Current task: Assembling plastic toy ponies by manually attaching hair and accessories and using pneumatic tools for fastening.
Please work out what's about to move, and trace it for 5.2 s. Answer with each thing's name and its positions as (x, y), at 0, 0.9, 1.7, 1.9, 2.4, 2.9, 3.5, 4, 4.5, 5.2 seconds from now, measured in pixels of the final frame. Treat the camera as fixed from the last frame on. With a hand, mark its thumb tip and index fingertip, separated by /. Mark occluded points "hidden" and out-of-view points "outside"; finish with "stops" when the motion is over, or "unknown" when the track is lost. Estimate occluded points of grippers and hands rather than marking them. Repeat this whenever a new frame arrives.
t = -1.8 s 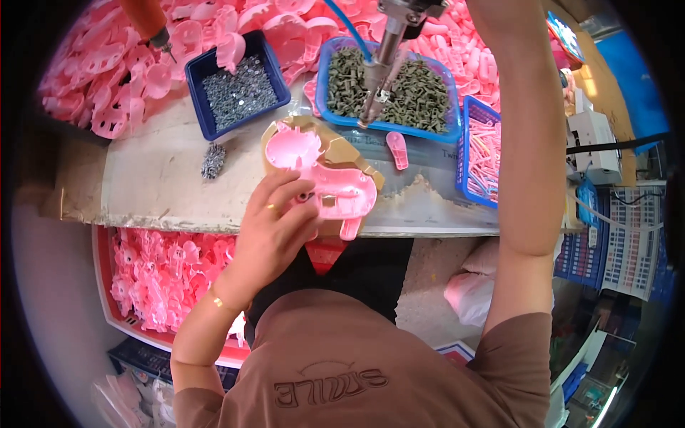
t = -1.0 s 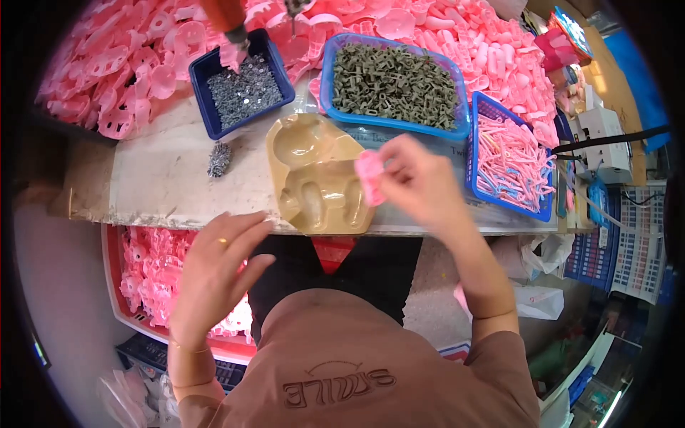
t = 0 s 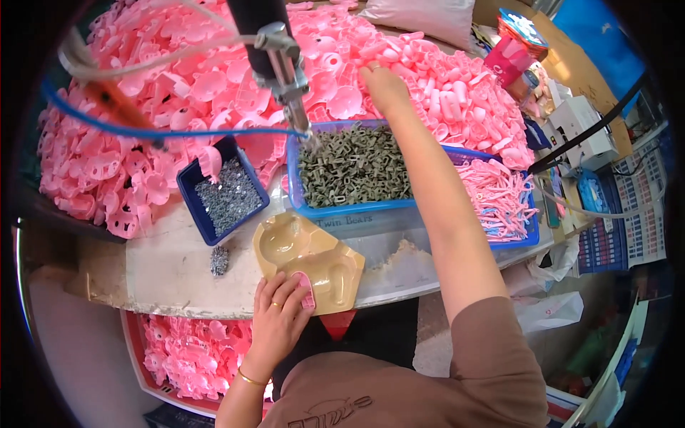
pink pony body shell: hidden hidden hidden hidden (323, 274) (315, 255) (318, 260) (319, 259) (323, 258) (316, 259)
left hand: (308, 310)/(304, 289) (313, 308)/(308, 285) (312, 307)/(307, 287) (312, 305)/(306, 285) (312, 301)/(287, 268) (309, 291)/(277, 249) (309, 295)/(279, 250) (326, 286)/(305, 237) (331, 283)/(317, 241) (332, 271)/(316, 231)
right hand: (367, 82)/(362, 69) (331, 252)/(353, 238) (419, 45)/(414, 45) (452, 53)/(441, 58) (302, 247)/(299, 249) (347, 289)/(338, 259) (349, 293)/(343, 262) (348, 282)/(334, 249) (347, 275)/(335, 249) (348, 198)/(344, 197)

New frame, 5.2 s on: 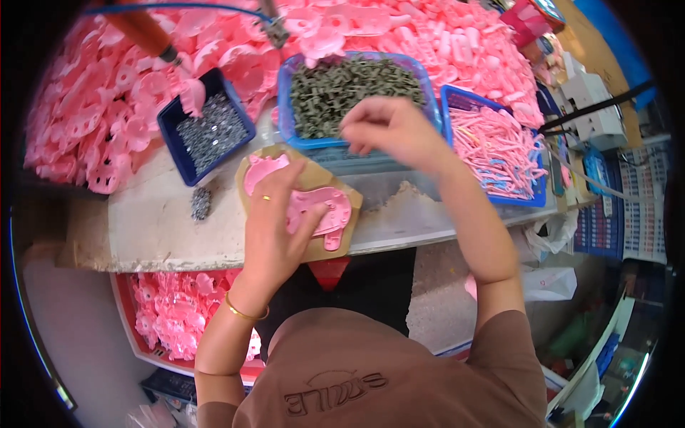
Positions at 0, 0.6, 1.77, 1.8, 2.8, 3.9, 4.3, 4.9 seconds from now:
small olive-green plastic clip: hidden (334, 205) (314, 207) (314, 207) (310, 233) (281, 222) (285, 222) (286, 218)
thin pink plastic link rod: hidden hidden (336, 201) (336, 201) (328, 231) (313, 218) (309, 214) (307, 211)
left hand: (324, 213)/(307, 168) (317, 208)/(321, 200) (309, 192)/(319, 194) (310, 193)/(318, 195) (307, 214)/(321, 215) (291, 244)/(288, 227) stops
right hand: (344, 131)/(340, 131) (474, 141)/(484, 140) (349, 209)/(364, 204) (349, 210)/(366, 205) (343, 243)/(335, 225) (303, 218)/(301, 209) (323, 216)/(318, 203) (329, 211)/(337, 205)

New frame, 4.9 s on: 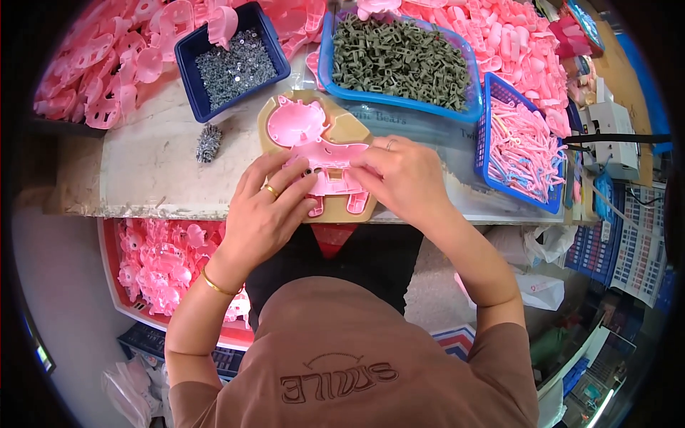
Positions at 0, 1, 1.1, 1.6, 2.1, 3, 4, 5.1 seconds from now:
orange electric screwdriver: hidden outside outside outside outside (370, 20) (410, 56) hidden
left hand: (306, 203)/(310, 178) (233, 91)/(234, 84) (240, 91)/(240, 83) (236, 80)/(234, 72) (297, 128)/(284, 116) (336, 171)/(335, 160) (340, 191)/(343, 172) (328, 203)/(333, 171)
right hand: (354, 172)/(364, 167) (133, 27)/outside (160, 27)/outside outside (217, 55)/(225, 12) (273, 97)/(262, 44) (339, 116)/(346, 81) unknown

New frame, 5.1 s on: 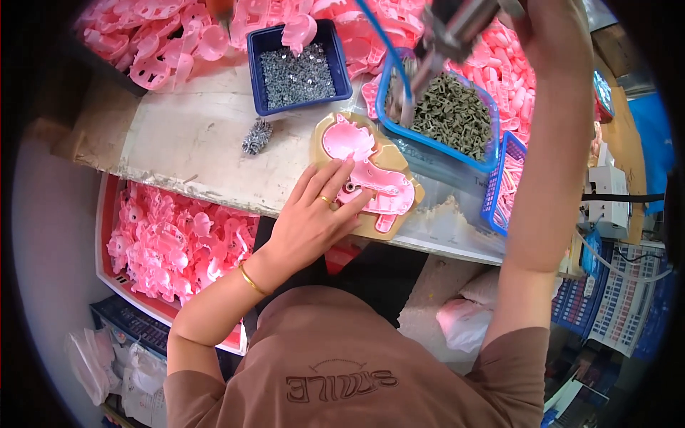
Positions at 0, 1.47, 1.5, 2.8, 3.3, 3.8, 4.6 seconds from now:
pink pony body shell: (366, 177) (289, 246) (259, 253) hidden hidden hidden hidden
pink pony leg: hidden hidden hidden (444, 193) (374, 185) (386, 202) (384, 222)
pink pony leg: hidden hidden hidden hidden hidden (486, 164) (350, 197)
black and silver pneumatic screwdriver: (447, 37) outside stops
left hand: (353, 220)/(367, 192) (249, 270)/(245, 259) (222, 279)/(218, 266) (414, 202)/(443, 178) (354, 204)/(380, 191) (363, 234)/(389, 222) (319, 227)/(328, 219)

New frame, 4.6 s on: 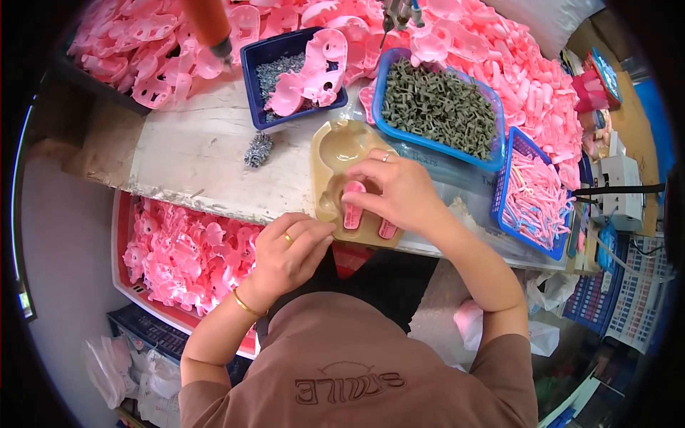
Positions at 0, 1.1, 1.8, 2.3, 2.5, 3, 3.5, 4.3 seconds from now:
pink pony body shell: (312, 73) (356, 181) (368, 187) (370, 187) (368, 188) (359, 181) stops
pink pony leg: (353, 204) (350, 223) stops
small olive-green plastic clip: hidden hidden hidden hidden hidden hidden (407, 175) (384, 196)
left hand: (324, 235)/(331, 228) (339, 245)/(340, 235) (369, 218)/(369, 170) stops
right hand: (349, 191)/(354, 174) (386, 231)/(377, 200) (400, 220)/(407, 189) (398, 218)/(409, 205) (395, 220)/(406, 209) (443, 104)/(449, 97) (415, 172)/(397, 173) (520, 158)/(518, 159)

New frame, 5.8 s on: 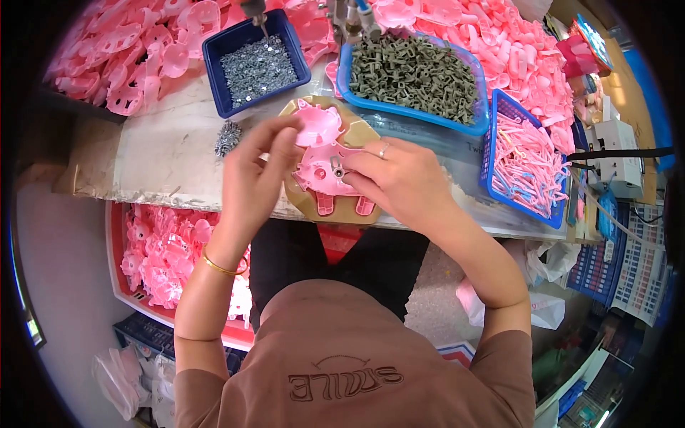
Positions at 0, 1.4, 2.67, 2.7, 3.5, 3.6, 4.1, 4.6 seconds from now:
orange electric screwdriver: (254, 9) hidden outside outside outside (298, 9) (350, 23) (435, 61)
left hand: (298, 137)/(304, 133) (328, 206)/(324, 177) (299, 152)/(302, 132) (282, 140)/(284, 121) (269, 95)/(265, 93) (291, 110)/(286, 106) (331, 156)/(329, 144) (352, 195)/(353, 174)
right hand: (351, 179)/(349, 163) (361, 177)/(366, 166) unknown

